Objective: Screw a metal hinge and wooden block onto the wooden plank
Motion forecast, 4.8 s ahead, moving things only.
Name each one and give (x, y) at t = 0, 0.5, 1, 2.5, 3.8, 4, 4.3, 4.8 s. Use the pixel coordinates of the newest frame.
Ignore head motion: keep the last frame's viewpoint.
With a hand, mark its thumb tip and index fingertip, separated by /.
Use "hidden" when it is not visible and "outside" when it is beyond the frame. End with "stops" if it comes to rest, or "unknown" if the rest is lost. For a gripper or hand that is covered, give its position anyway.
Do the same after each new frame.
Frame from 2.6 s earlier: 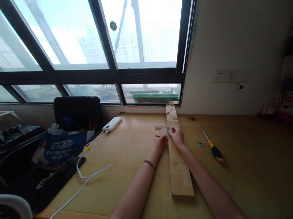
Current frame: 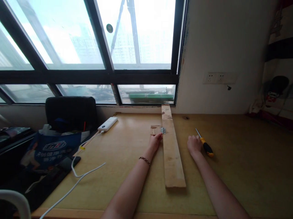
small metal screw: hidden (178, 131) (162, 126) stops
right hand: (191, 138)/(190, 141) (179, 128)/(178, 128) (163, 125)/(162, 126) (162, 128)/(161, 128) (199, 138)/(196, 137) (199, 139)/(196, 140) (197, 140)/(195, 142) (195, 140)/(194, 142)

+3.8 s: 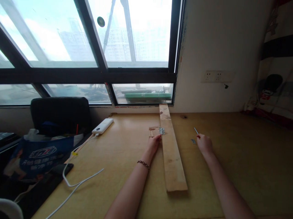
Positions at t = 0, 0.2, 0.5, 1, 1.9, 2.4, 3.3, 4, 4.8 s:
small metal screw: hidden hidden hidden hidden hidden (194, 133) (163, 128) stops
right hand: (199, 138)/(196, 137) (198, 139)/(196, 139) (197, 140)/(195, 142) (195, 140)/(194, 141) (196, 141)/(194, 141) (195, 136)/(194, 133) (164, 128)/(164, 128) (163, 129)/(163, 129) (175, 128)/(178, 133)

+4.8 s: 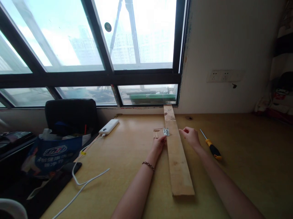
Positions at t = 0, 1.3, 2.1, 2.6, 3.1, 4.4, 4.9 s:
yellow and black screwdriver: (211, 146) (219, 131) (191, 109) (179, 113) (178, 114) (172, 115) (173, 116)
right hand: (180, 129)/(183, 135) (224, 137)/(226, 136) (191, 106)/(193, 107) (177, 111)/(182, 111) (175, 112)/(179, 112) (167, 116)/(173, 113) (168, 117)/(171, 116)

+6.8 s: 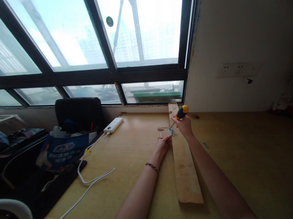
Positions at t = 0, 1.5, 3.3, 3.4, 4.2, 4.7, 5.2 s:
yellow and black screwdriver: (179, 116) (184, 114) (189, 115) (190, 115) (229, 134) (224, 144) (224, 146)
left hand: (171, 136)/(169, 134) (171, 136)/(169, 134) (170, 136)/(168, 135) (171, 136)/(169, 135) (167, 137)/(166, 137) (166, 144)/(165, 143) (170, 144)/(168, 145)
right hand: (172, 117)/(175, 117) (174, 114)/(179, 117) (182, 114)/(185, 118) (184, 114)/(187, 118) (225, 126)/(226, 130) (220, 145)/(220, 143) (221, 146)/(222, 144)

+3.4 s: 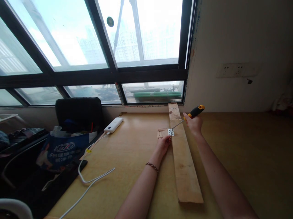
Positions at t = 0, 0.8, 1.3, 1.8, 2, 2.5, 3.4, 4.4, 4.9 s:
yellow and black screwdriver: (190, 115) (229, 134) (224, 145) (224, 146) (223, 146) (225, 145) (228, 150) stops
left hand: (171, 136)/(169, 135) (167, 137)/(166, 137) (166, 144)/(165, 143) (170, 144)/(168, 145) (169, 141)/(169, 146) (168, 139)/(168, 150) (170, 140)/(169, 151) (172, 141)/(172, 142) (166, 141)/(161, 131)
right hand: (184, 114)/(187, 119) (225, 126)/(226, 130) (220, 145)/(220, 143) (221, 146)/(222, 144) (221, 145)/(222, 143) (221, 145)/(224, 144) (205, 142)/(205, 139) (205, 144)/(204, 145) (206, 142)/(206, 143)

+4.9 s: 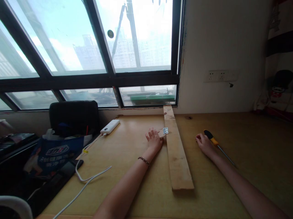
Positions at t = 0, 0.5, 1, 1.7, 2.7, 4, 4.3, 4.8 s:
small metal screw: (196, 138) (176, 126) (166, 130) stops
right hand: (197, 138)/(197, 139) (177, 127)/(177, 125) (165, 131)/(165, 129) (166, 131)/(165, 126) (166, 133)/(164, 127) (165, 132)/(165, 132) stops

